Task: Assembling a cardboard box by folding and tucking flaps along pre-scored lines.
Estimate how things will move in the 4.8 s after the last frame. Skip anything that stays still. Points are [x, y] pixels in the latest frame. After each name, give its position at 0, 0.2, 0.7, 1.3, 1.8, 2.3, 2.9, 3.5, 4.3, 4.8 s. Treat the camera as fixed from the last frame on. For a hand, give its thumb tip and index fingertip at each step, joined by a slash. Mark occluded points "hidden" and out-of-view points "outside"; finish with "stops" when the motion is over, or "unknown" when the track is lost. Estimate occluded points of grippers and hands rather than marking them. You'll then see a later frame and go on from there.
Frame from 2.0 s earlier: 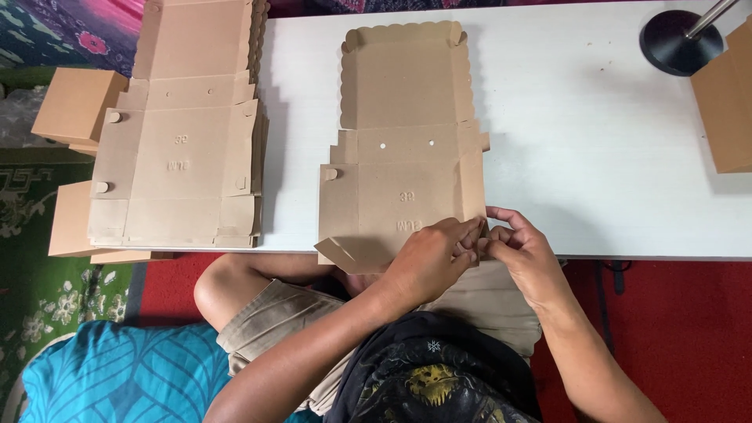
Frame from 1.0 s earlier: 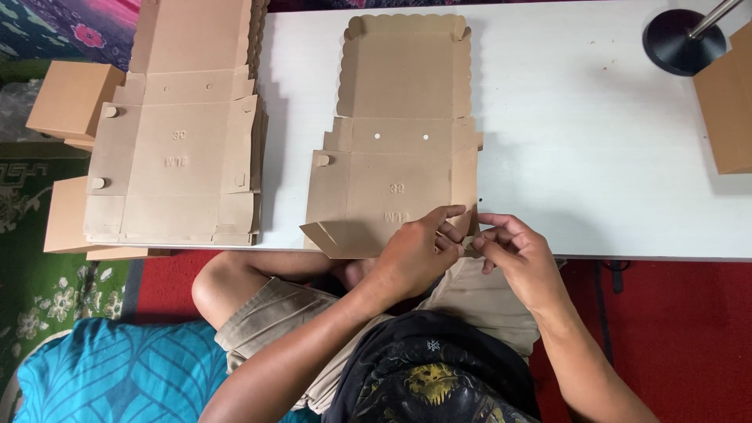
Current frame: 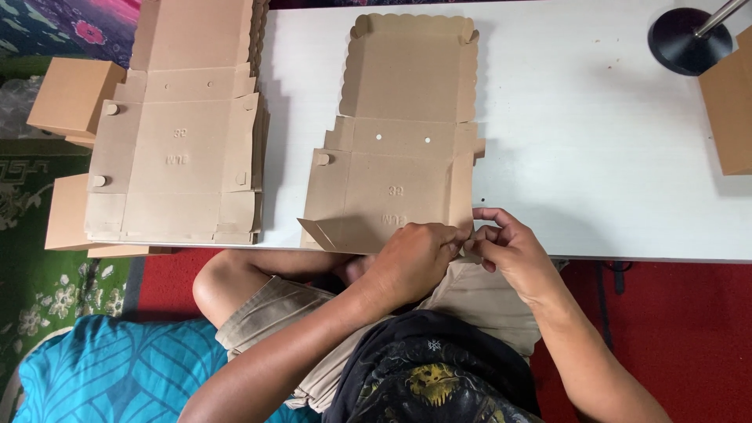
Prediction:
left hand: [451, 249]/[462, 249] [455, 251]/[464, 248] [444, 245]/[450, 238] [453, 247]/[451, 247] [457, 238]/[456, 231] [317, 257]/[312, 240] [347, 253]/[330, 234] [356, 250]/[340, 224] [379, 245]/[363, 214] [378, 244]/[360, 212]
right hand: [472, 245]/[469, 217] [473, 241]/[470, 217] [470, 250]/[466, 223] [466, 248]/[466, 220] [465, 237]/[474, 212] [453, 209]/[466, 187] [365, 242]/[350, 213] [374, 233]/[366, 218] [389, 240]/[376, 213] [389, 249]/[375, 211]

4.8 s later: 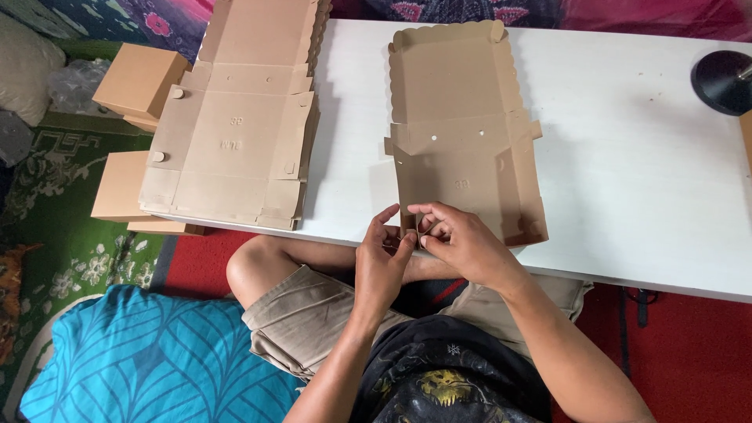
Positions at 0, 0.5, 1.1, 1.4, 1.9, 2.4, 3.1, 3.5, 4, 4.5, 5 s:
left hand: [413, 238]/[398, 207] [408, 236]/[400, 211] [410, 236]/[397, 208] [411, 236]/[400, 208] [408, 234]/[397, 207] [411, 234]/[406, 217] [410, 239]/[402, 213] [413, 240]/[409, 226] [401, 239]/[403, 221] [379, 217]/[382, 199] [409, 224]/[401, 193]
right hand: [424, 244]/[414, 207] [427, 235]/[416, 207] [423, 240]/[413, 209] [429, 237]/[415, 209] [431, 233]/[414, 209] [426, 234]/[412, 213] [424, 238]/[412, 214] [427, 236]/[415, 211] [431, 239]/[418, 221] [463, 207]/[456, 187] [540, 226]/[534, 199]

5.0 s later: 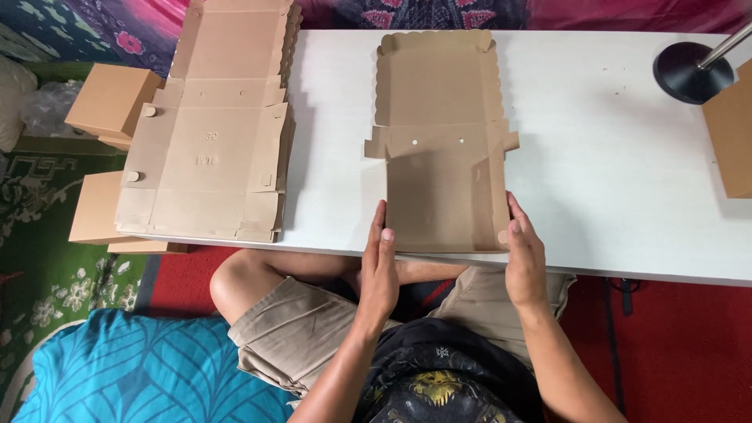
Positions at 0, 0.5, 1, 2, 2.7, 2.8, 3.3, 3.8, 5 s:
brown cardboard box with scalloped lid: [438, 145] [430, 146] [430, 143] [434, 134] [434, 139] [435, 138] [433, 138] [426, 140] [423, 157]
left hand: [387, 227]/[379, 197] [380, 231]/[378, 205] [345, 196]/[345, 179] [393, 116]/[391, 119] [408, 129]/[389, 113] [406, 137]/[390, 116] [387, 125]/[385, 117] [376, 130]/[377, 127] [364, 157]/[369, 148]
right hand: [517, 221]/[511, 194] [477, 233]/[483, 199] [499, 203]/[514, 180] [450, 139]/[471, 125] [467, 123]/[481, 110] [474, 130]/[479, 117] [489, 124]/[487, 119] [489, 134]/[491, 121] [488, 149]/[486, 145]

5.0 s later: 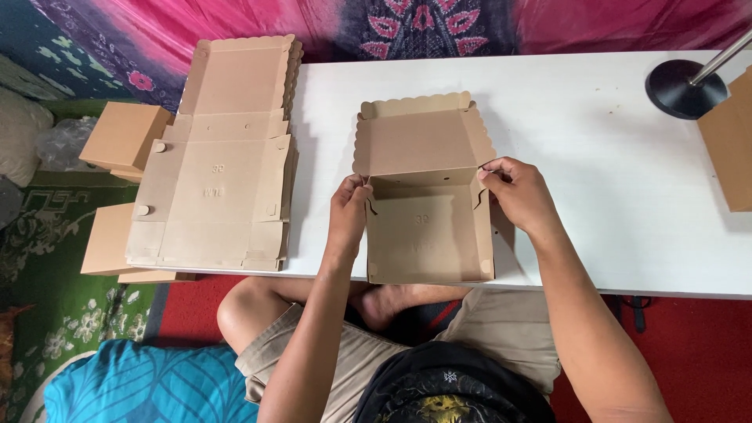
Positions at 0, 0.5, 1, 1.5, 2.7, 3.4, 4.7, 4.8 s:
left hand: [367, 188]/[371, 178] [371, 187]/[339, 163] [465, 186]/[471, 181] [477, 172]/[472, 181] [466, 187]/[473, 181] [466, 189]/[475, 181] stops

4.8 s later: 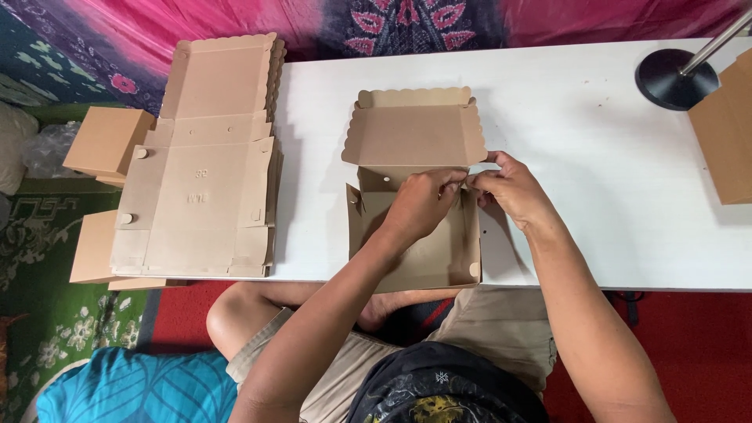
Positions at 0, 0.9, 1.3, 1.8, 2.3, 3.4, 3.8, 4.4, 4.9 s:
left hand: [450, 189]/[464, 178] [451, 191]/[461, 176] [456, 196]/[461, 176] [458, 202]/[463, 176] [454, 183]/[457, 186] [455, 184]/[458, 187] [453, 183]/[460, 187] [454, 185]/[458, 182] [365, 181]/[375, 165]
right hand: [469, 182]/[471, 162] [472, 182]/[474, 171] [472, 182]/[470, 172] [466, 182]/[468, 169] [470, 178]/[467, 174] [466, 175]/[463, 176] [467, 176]/[466, 176] [463, 176]/[466, 176] [447, 169]/[448, 160]

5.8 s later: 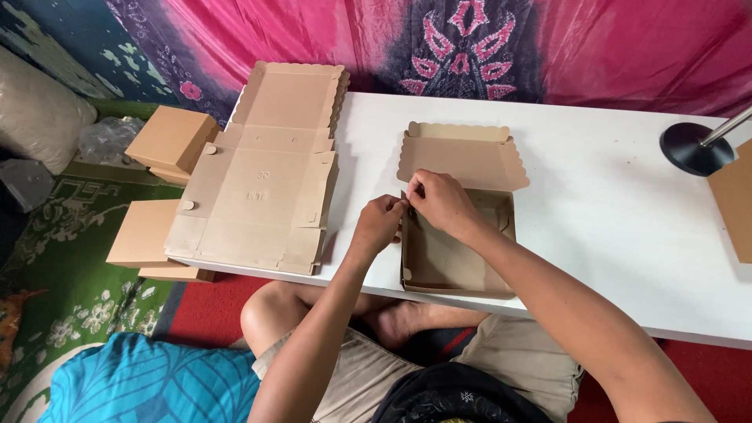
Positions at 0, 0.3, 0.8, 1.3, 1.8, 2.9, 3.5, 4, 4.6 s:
left hand: [403, 205]/[404, 207] [406, 205]/[410, 209] [406, 206]/[407, 215] [407, 207]/[406, 215] [406, 206]/[407, 215] [407, 201]/[409, 211] [417, 208]/[414, 206] [419, 210]/[412, 205] [439, 181]/[412, 171]
right hand: [413, 194]/[413, 195] [422, 202]/[414, 191] [422, 201]/[412, 190] [421, 207]/[407, 193] [421, 210]/[407, 190] [408, 211]/[407, 208] [426, 217]/[413, 211] [425, 217]/[412, 211] [524, 177]/[527, 175]

